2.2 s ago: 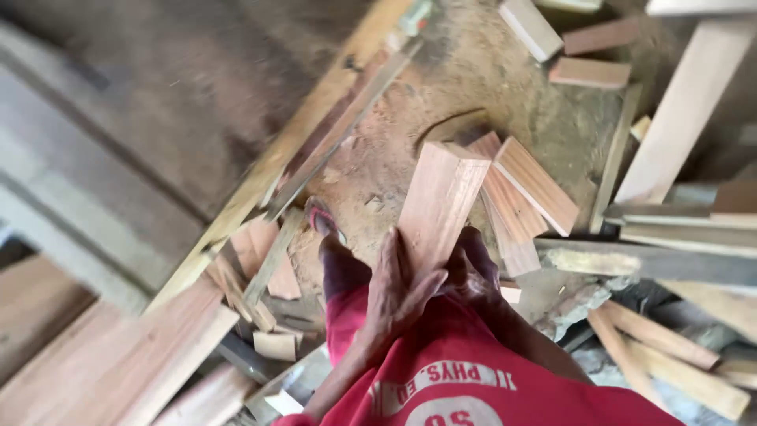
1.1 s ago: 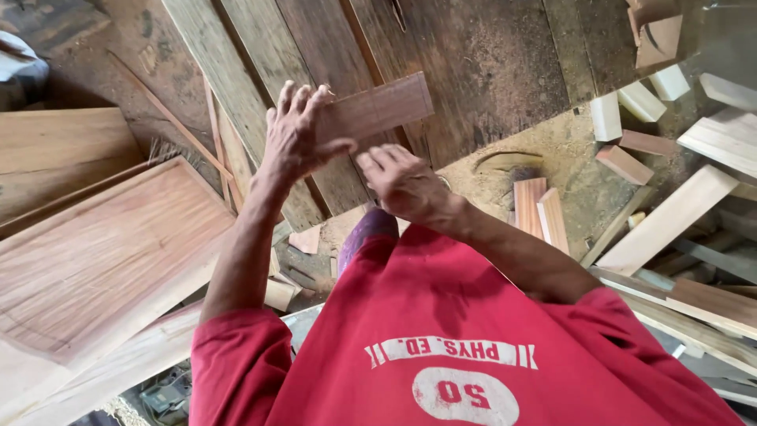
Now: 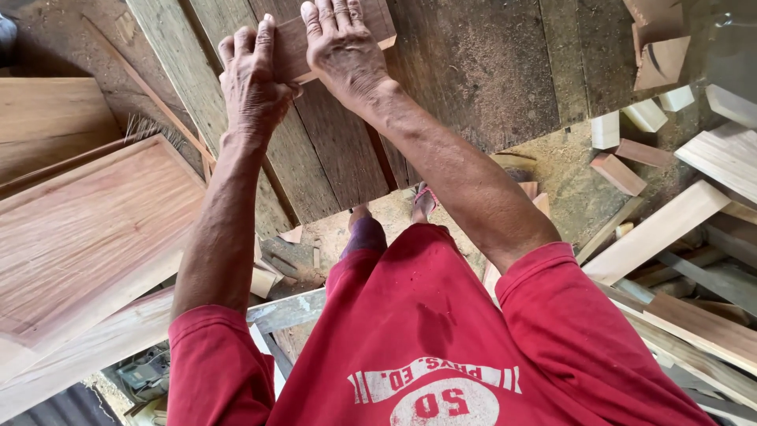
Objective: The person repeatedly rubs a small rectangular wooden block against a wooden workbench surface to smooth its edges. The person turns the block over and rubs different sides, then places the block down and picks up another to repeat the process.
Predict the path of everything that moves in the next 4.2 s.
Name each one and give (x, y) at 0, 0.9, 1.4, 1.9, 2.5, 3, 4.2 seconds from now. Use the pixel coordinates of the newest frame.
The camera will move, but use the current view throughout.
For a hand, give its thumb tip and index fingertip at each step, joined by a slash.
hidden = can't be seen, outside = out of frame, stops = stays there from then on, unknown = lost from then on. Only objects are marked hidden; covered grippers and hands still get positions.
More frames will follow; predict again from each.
rectangular reddish wooden block: (319, 38) (317, 34) (317, 30) (315, 28) (310, 26) (309, 23) (308, 19)
left hand: (293, 91)/(265, 19) (295, 86)/(261, 10) (290, 83)/(259, 6) (284, 79)/(256, 4) (274, 78)/(252, 5) (269, 78)/outside (262, 71)/outside
right hand: (330, 35)/outside (324, 35)/outside (323, 30)/outside (325, 33)/outside (324, 33)/outside (319, 26)/outside (318, 28)/(306, 15)

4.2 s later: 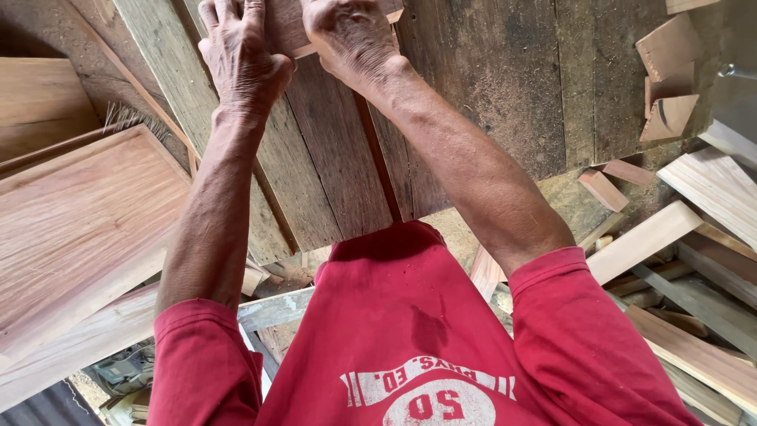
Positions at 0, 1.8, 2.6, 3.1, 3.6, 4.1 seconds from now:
rectangular reddish wooden block: (319, 13) outside (309, 5) (332, 199) (353, 258) (357, 248)
left hand: (266, 62)/outside (276, 46)/outside (271, 39)/outside (306, 219)/(292, 180) (330, 270)/(323, 235) (340, 283)/(307, 249)
right hand: (329, 23)/(318, 8) (326, 7)/outside outside (336, 196)/(335, 171) (373, 286)/(375, 254) (440, 291)/(443, 284)

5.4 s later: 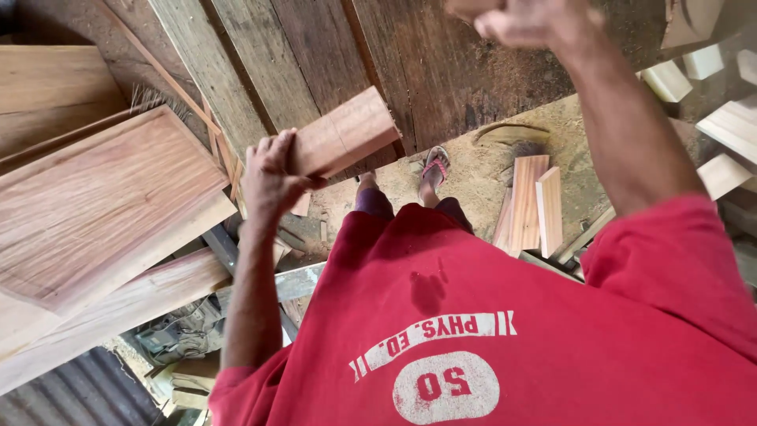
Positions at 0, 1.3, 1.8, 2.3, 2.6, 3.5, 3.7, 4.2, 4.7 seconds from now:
rectangular reddish wooden block: (338, 135) (338, 98) (335, 92) (345, 112) (350, 113) (358, 111) (358, 109) (355, 126) (359, 208)
left hand: (322, 175)/(286, 122) (324, 129)/(312, 87) (338, 141)/(294, 72) (333, 146)/(321, 106) (334, 161)/(302, 100) (325, 144)/(325, 96) (333, 153)/(326, 99) (327, 162)/(332, 133) (343, 233)/(383, 183)

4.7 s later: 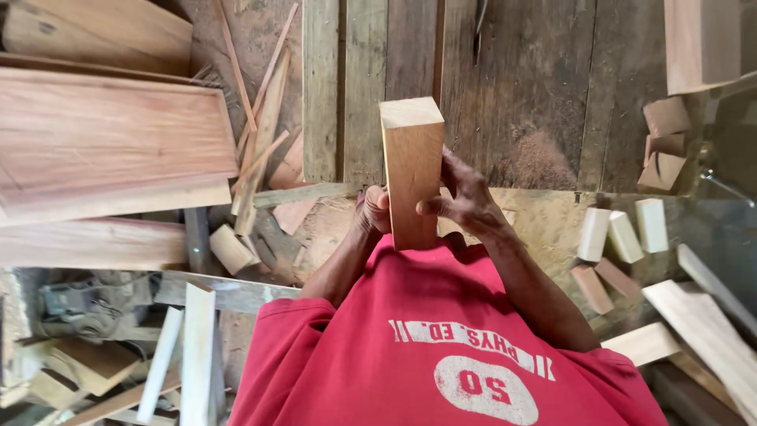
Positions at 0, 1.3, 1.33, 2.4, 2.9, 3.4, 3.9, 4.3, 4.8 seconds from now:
rectangular reddish wooden block: (413, 173) (397, 191) (397, 191) (394, 131) (416, 72) (422, 65) (420, 61) stops
left hand: (385, 197)/(426, 175) (394, 201)/(405, 169) (394, 200)/(405, 169) (386, 149)/(381, 130) (384, 103)/(389, 48) (385, 92)/(392, 43) (386, 89)/(391, 38) stops
right hand: (412, 208)/(421, 139) (409, 215)/(420, 177) (409, 215)/(420, 177) (409, 130)/(408, 101) (430, 74)/(433, 44) (434, 63)/(440, 35) (438, 56)/(440, 31) stops

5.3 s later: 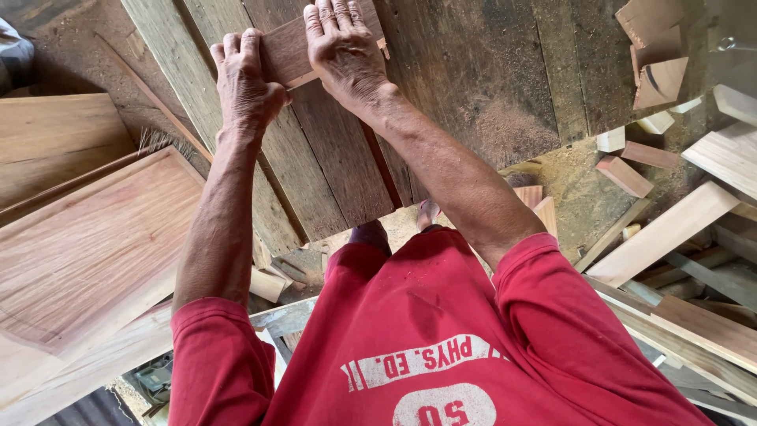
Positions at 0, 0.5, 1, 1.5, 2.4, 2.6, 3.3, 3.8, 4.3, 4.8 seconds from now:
rectangular reddish wooden block: (309, 47) (307, 44) (306, 42) (306, 37) (294, 100) (303, 191) (351, 364) (357, 359) (355, 345) (344, 234)
left hand: (287, 96)/(259, 35) (282, 94)/(258, 35) (275, 91)/(256, 34) (274, 86)/(254, 28) (285, 141)/(244, 113) (324, 240)/(271, 186) (363, 370)/(315, 313) (358, 384)/(315, 314) (353, 374)/(321, 305) (334, 265)/(301, 238)
right hand: (330, 36)/(316, 1) (330, 34)/outside (331, 34)/outside (330, 30)/outside (282, 173)/(244, 145) (304, 364)/(297, 359) (375, 420)/(351, 364) (388, 367)/(355, 331) (382, 359)/(352, 319) (354, 317)/(354, 288)

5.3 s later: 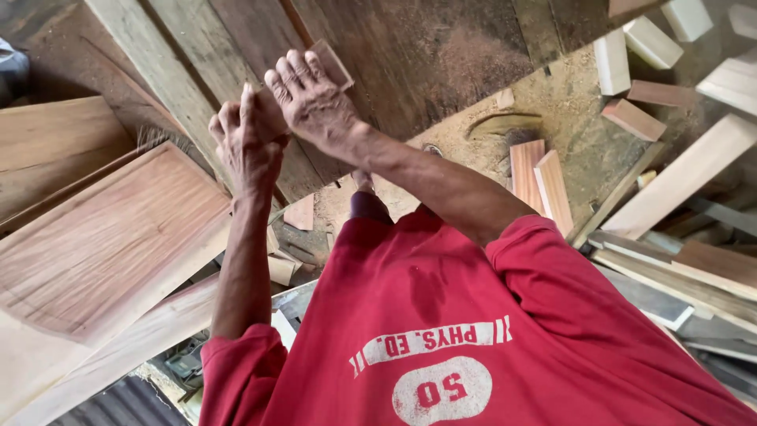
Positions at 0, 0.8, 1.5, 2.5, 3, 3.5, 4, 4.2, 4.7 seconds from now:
rectangular reddish wooden block: (296, 95) (290, 37) (285, 30) (281, 23) (279, 17) (273, 9) (277, 23) (323, 157) (357, 267)
left hand: (286, 142)/(245, 87) (280, 92)/(235, 19) (273, 84)/(230, 10) (260, 74)/(224, 0) (259, 70)/outside (258, 61)/outside (231, 94)/(208, 53) (298, 191)/(262, 156) (380, 296)/(326, 256)
right hand: (296, 102)/(272, 71) (289, 32)/(270, 2) (284, 27)/outside (287, 23)/outside (289, 17)/outside (278, 4)/outside (247, 9)/outside (273, 192)/(240, 163) (397, 293)/(401, 282)

